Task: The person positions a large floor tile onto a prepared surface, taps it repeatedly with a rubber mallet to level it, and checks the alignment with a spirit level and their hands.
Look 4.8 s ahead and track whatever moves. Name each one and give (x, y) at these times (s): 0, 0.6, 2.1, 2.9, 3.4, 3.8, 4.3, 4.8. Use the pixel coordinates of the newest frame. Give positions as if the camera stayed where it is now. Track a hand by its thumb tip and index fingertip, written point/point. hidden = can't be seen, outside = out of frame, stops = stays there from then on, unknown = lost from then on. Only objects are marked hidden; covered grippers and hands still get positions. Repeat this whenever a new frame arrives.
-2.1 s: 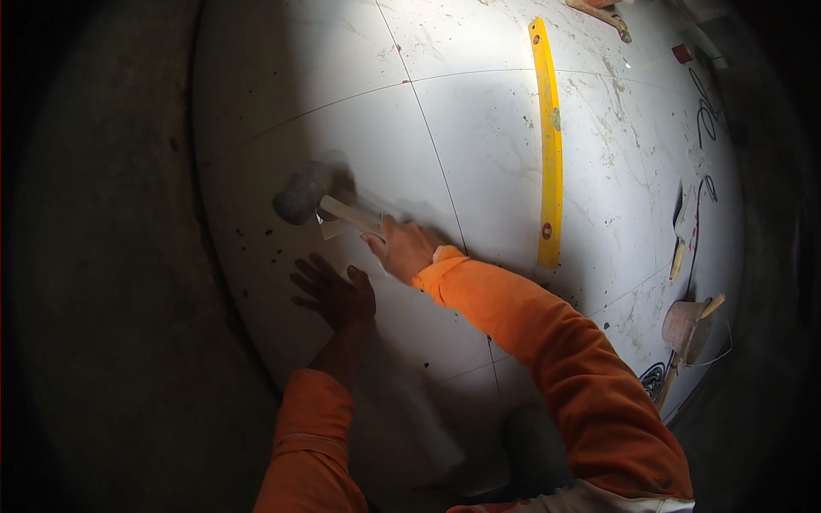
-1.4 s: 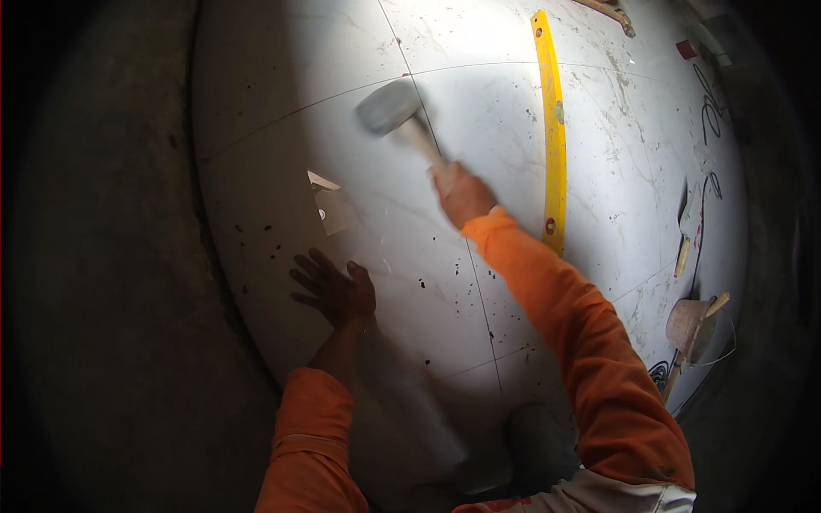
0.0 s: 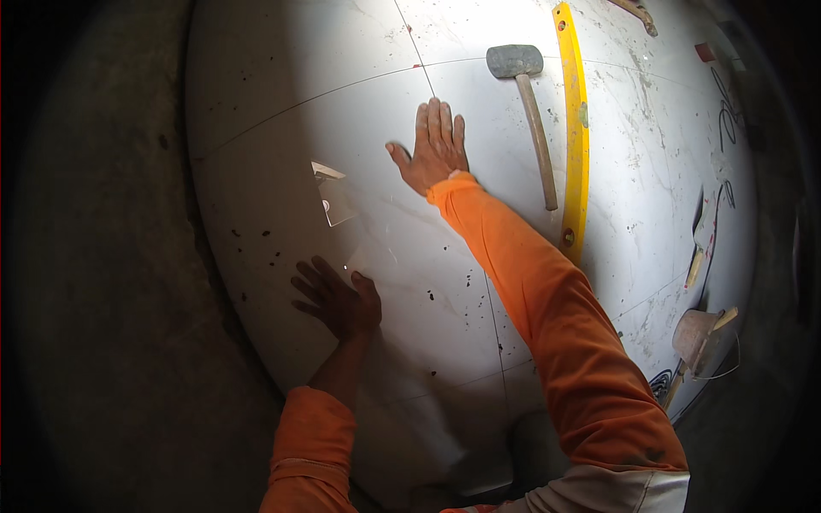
rubber mallet with wooden handle: (527, 97) (527, 97) (529, 99) (481, 132) (363, 145) (384, 228) (400, 225) (412, 205)
left hand: (358, 277)/(314, 259) (354, 273)/(310, 255) (356, 273)/(316, 255) (349, 212)/(317, 179) (332, 192)/(297, 166) (338, 192)/(314, 163) (324, 187)/(306, 161) (320, 185)/(306, 162)
right hand: (392, 144)/(428, 104) (472, 246)/(469, 210) (519, 166)/(533, 144) (501, 199)/(513, 198) (408, 212)/(436, 219) (434, 264)/(459, 255) (444, 260)/(469, 251) (455, 246)/(479, 244)

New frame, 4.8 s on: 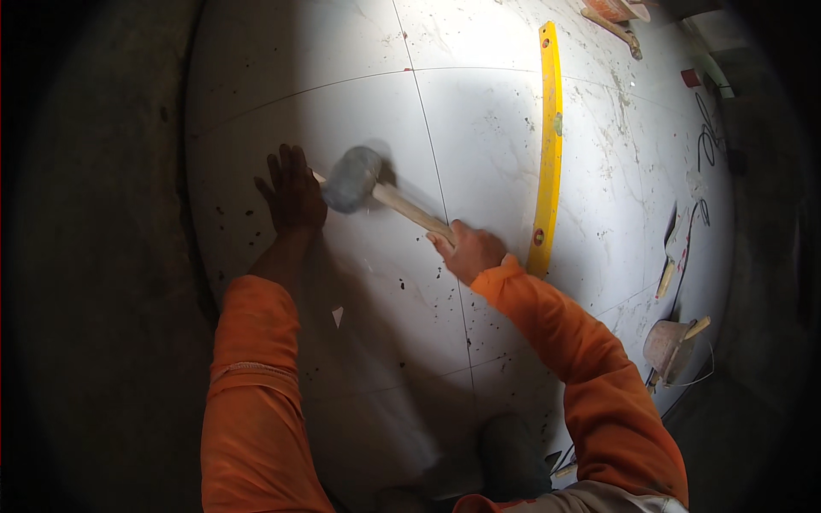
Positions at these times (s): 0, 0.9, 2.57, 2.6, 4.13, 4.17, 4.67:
rubber mallet with wooden handle: (391, 199) (499, 125) (531, 110) (532, 110) (331, 166) (340, 155) (319, 179)
left hand: (307, 173)/(296, 150) (290, 169)/(263, 155) (219, 214)/(190, 224) (218, 209)/(189, 219) (233, 197)/(209, 220) stops
right hand: (430, 237)/(453, 238) (494, 178)/(511, 164) (491, 180)/(510, 163) (491, 179)/(512, 162) (337, 248)/(360, 244) (338, 244)/(361, 242) (348, 244)/(371, 245)

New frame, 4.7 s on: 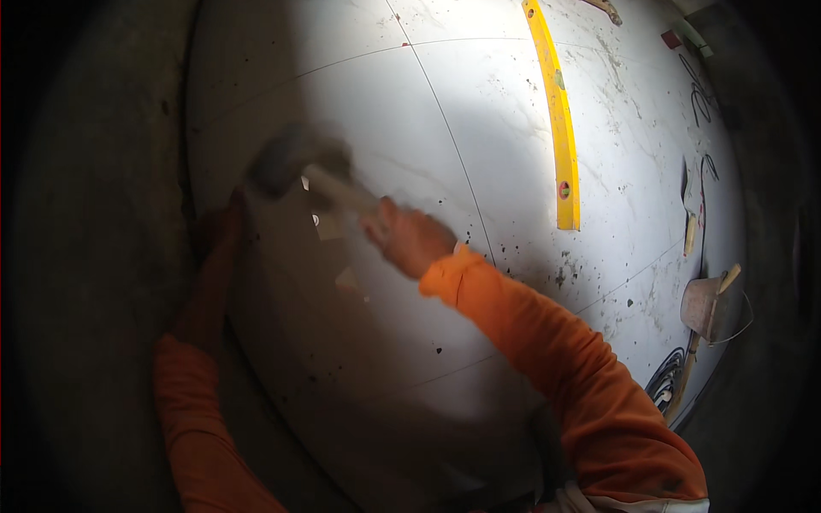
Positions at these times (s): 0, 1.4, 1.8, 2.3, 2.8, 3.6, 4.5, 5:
rubber mallet with wooden handle: (328, 185) (497, 123) stops
left hand: (239, 190)/(220, 222) (440, 82)/(414, 57) (436, 94)/(420, 68) (353, 81)/(321, 61) (375, 126)/(342, 99) (491, 319)/(495, 287) (492, 445)/(484, 430) (465, 472)/(450, 462)
right hand: (369, 210)/(393, 215) (483, 148)/(487, 129) (483, 146)/(488, 128) (482, 145)/(489, 127) (484, 143)/(489, 127) (499, 179)/(502, 159) (511, 377)/(511, 347) (523, 348)/(540, 317)

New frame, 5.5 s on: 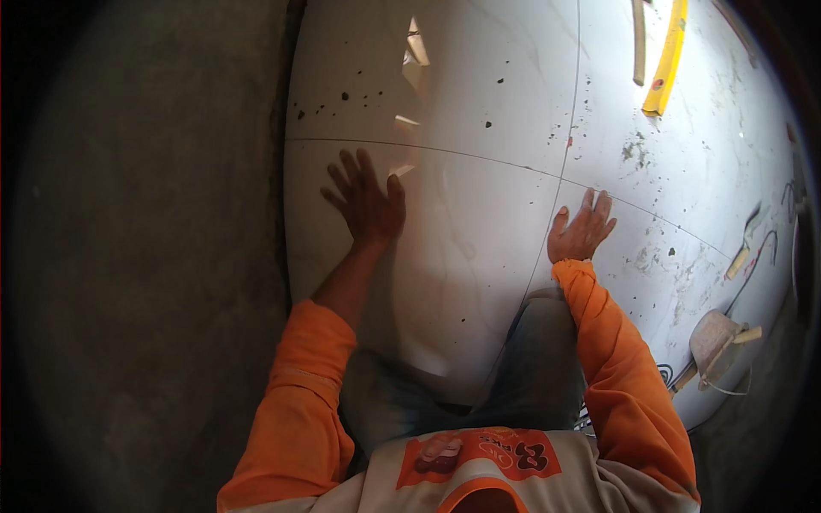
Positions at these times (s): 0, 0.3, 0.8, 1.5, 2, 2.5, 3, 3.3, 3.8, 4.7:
rubber mallet with wooden handle: (639, 36) (639, 36) (651, 67) (649, 237) (652, 237) (659, 254) (661, 270) (659, 259) stops
left hand: (388, 183)/(350, 158) (408, 184)/(385, 144) (404, 201)/(398, 160) (543, 266)/(551, 230) (522, 179)/(514, 133) (547, 264)/(541, 222) (558, 210)/(550, 166) (563, 216)/(558, 173) (564, 208)/(557, 167) (564, 208)/(555, 166)
right hand: (562, 209)/(589, 189) (598, 81)/(617, 70) (636, 67)/(642, 81) (620, 268)/(631, 281) (620, 268)/(630, 278) (622, 259)/(631, 271) stops

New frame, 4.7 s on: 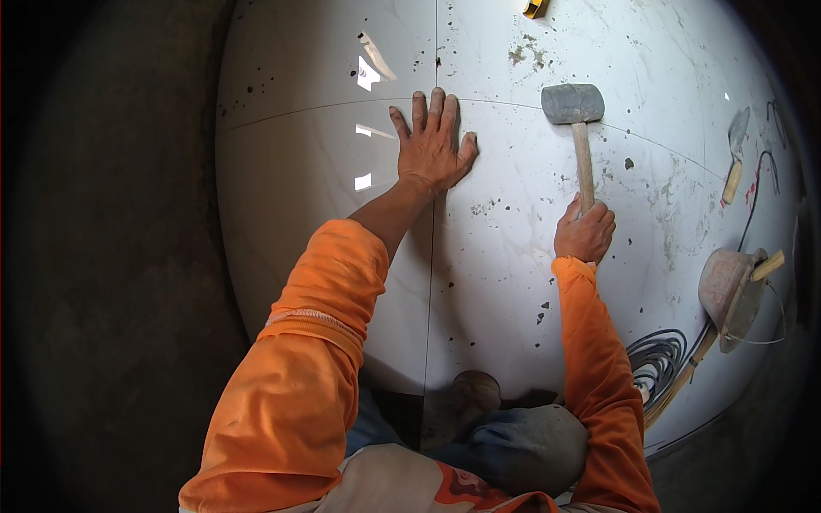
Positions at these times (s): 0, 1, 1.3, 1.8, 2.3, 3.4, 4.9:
rubber mallet with wooden handle: (581, 140) (580, 130) (570, 142) (566, 162) (567, 169) (565, 173) (398, 218)
left hand: (470, 137)/(448, 96) (440, 317)/(437, 288) (432, 368)/(426, 341) (335, 364)/(341, 359) (440, 399)/(432, 375) (428, 191)/(404, 151) unknown
right hand: (577, 196)/(592, 208) (578, 187)/(592, 198) (562, 195)/(581, 204) (552, 213)/(573, 220) (554, 221)/(574, 224) (548, 236)/(565, 238) (382, 233)/(410, 239)

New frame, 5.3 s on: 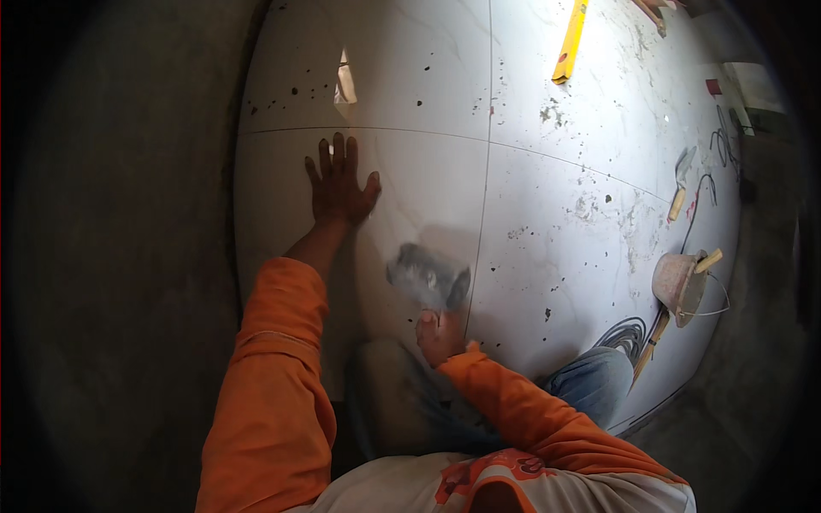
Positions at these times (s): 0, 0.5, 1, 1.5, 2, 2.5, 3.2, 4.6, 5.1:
rubber mallet with wooden handle: (432, 295) (446, 291) (414, 290) (452, 276) (522, 231) (577, 239) (574, 239) (585, 253) (585, 253)
left hand: (373, 175)/(349, 139) (364, 177)/(341, 140) (358, 177)/(336, 142) (318, 142)/(289, 116) (272, 152)/(247, 129) (484, 228)/(475, 190) (479, 310)/(464, 278) (311, 380)/(317, 375) (292, 360)/(266, 359)
right hand: (413, 312)/(420, 318) (422, 304)/(431, 307) (411, 305)/(423, 312) (442, 290)/(450, 295) (513, 233)/(507, 249) (571, 232)/(556, 255) (565, 233)/(548, 251) (474, 311)/(483, 296) (448, 334)/(445, 314)

